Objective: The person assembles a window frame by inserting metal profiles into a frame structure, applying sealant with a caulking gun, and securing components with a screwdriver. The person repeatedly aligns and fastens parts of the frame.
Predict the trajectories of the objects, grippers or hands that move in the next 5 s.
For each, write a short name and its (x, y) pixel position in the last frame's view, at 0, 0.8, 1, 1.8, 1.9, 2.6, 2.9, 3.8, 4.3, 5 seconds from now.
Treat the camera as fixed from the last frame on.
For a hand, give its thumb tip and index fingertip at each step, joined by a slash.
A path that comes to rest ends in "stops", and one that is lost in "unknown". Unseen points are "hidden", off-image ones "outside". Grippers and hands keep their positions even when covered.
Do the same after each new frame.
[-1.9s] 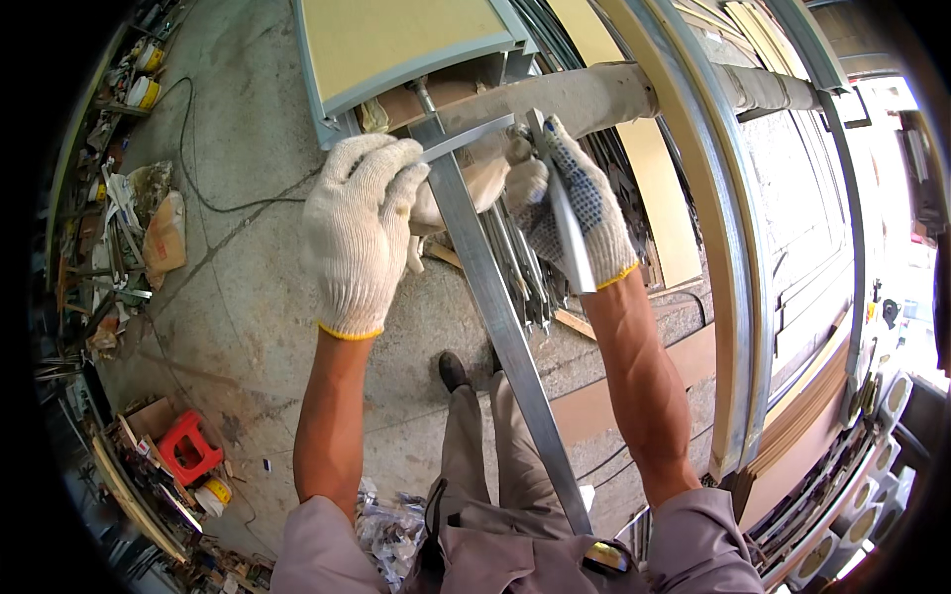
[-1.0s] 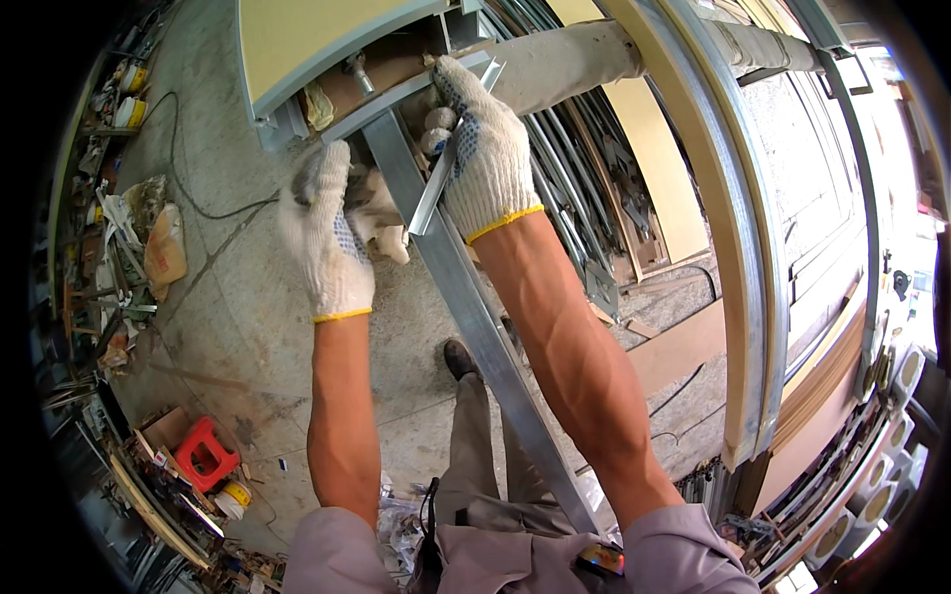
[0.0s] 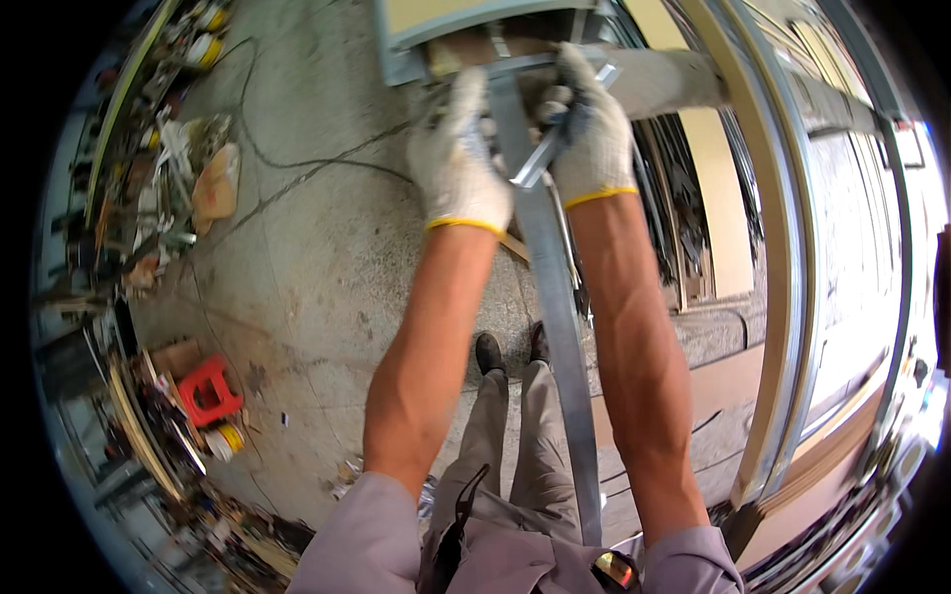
short gray metal profile: (516, 64) (476, 39) outside outside stops
short gray metal profile: (562, 129) (628, 199) (656, 217) (623, 274) (582, 299) (404, 391) (337, 241) (367, 69) (373, 65) (331, 75)
left hand: (480, 73)/(472, 87) (370, 49)/(392, 54) outside (402, 140)/(444, 162) (471, 293)/(511, 271) (406, 373)/(417, 356) (366, 212)/(370, 191) (417, 72)/(395, 55) (437, 69)/(400, 43) (390, 65)/(372, 56)
right hand: (573, 51)/(570, 68) (642, 106)/(622, 123) (674, 126)/(649, 132) (667, 186)/(599, 183) (623, 206)/(548, 210) (613, 420)/(583, 397) (621, 377)/(598, 360) (502, 19)/(476, 60) (501, 20)/(482, 63) (503, 26)/(482, 81)

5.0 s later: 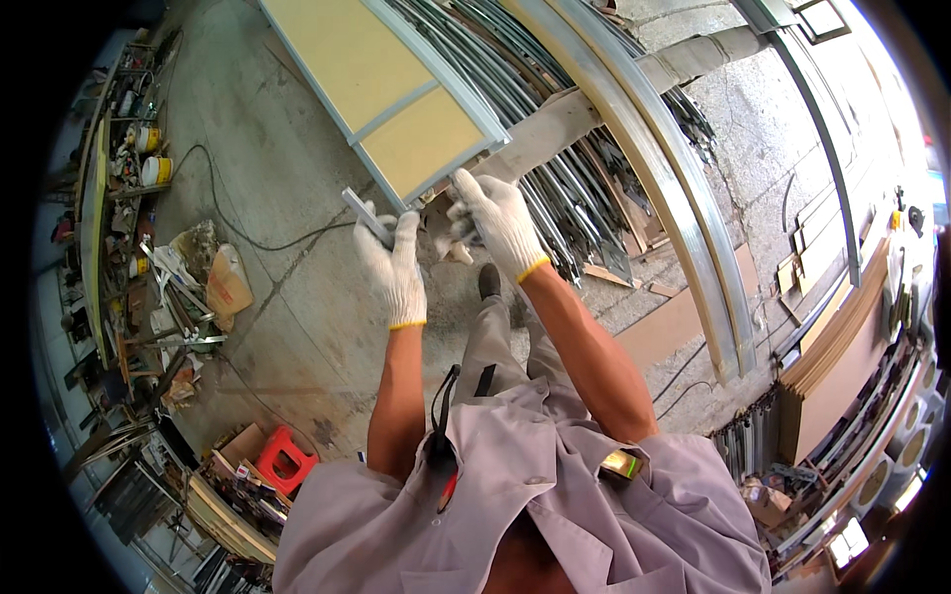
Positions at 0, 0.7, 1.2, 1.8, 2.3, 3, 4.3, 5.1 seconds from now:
short gray metal profile: (373, 223) (566, 293) (550, 312) (545, 291) (537, 284) (509, 269) (464, 187) (458, 182)
red carpenter pencil: (447, 492) (447, 492) (447, 492) (447, 492) (447, 492) hidden (555, 210) (520, 176)
left hand: (408, 212)/(386, 199) (569, 329)/(565, 306) (530, 333)/(529, 314) (525, 290)/(530, 273) (511, 280)/(522, 270) (480, 273)/(485, 259) (445, 194)/(440, 192) (428, 207)/(439, 203)
right hand: (458, 177)/(456, 201) (585, 274)/(570, 270) (582, 282)/(564, 290) (596, 275)/(580, 276) (599, 277)/(582, 280) (511, 537)/(516, 535) (539, 190)/(528, 187) (504, 155)/(499, 160)

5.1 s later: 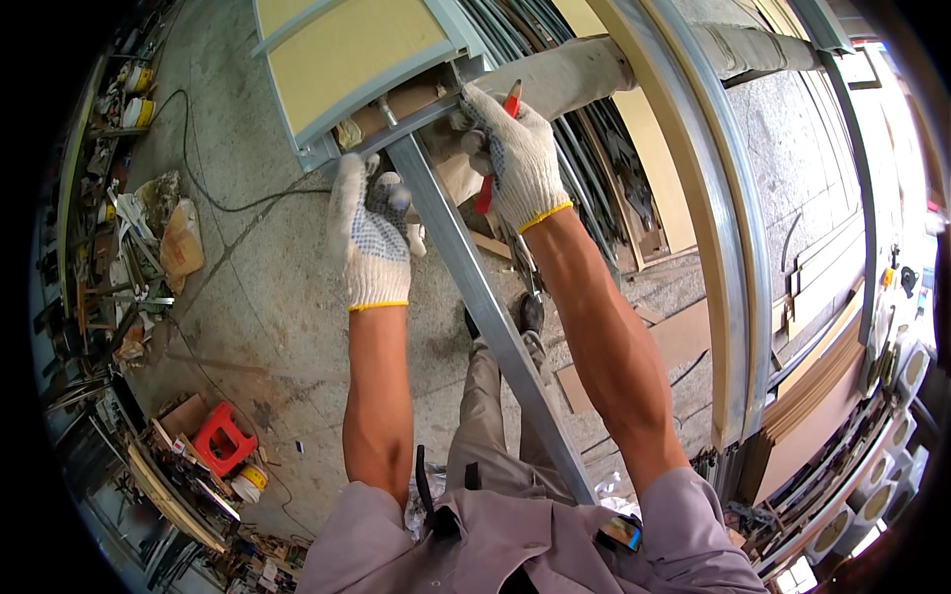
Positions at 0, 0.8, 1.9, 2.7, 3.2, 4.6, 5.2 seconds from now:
short gray metal profile: (398, 129) (400, 131) (396, 126) (402, 129) (399, 128) (413, 128) (421, 126)
red carpenter pencil: (499, 148) (503, 140) (497, 137) (505, 136) (501, 136) (506, 125) (524, 136)
left hand: (348, 163)/(369, 160) (345, 175)/(362, 163) (331, 169)/(354, 156) (345, 170)/(364, 155) (338, 171)/(364, 158) (350, 167)/(376, 168) (385, 156)/(385, 156)
right hand: (474, 94)/(466, 106) (477, 91)/(469, 106) (460, 97)/(459, 111) (473, 94)/(469, 105) (467, 96)/(464, 113) (474, 96)/(468, 106) (505, 88)/(498, 104)

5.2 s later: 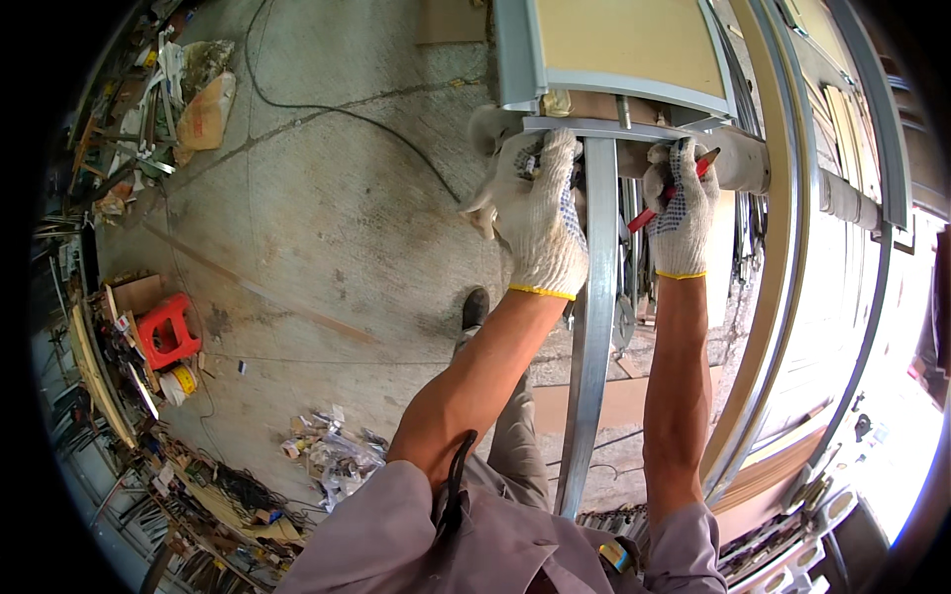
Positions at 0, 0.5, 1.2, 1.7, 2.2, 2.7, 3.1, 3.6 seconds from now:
right hand: (688, 143)/(671, 151) (695, 141)/(678, 147) (696, 142)/(679, 145) (692, 127)/(677, 138) stops

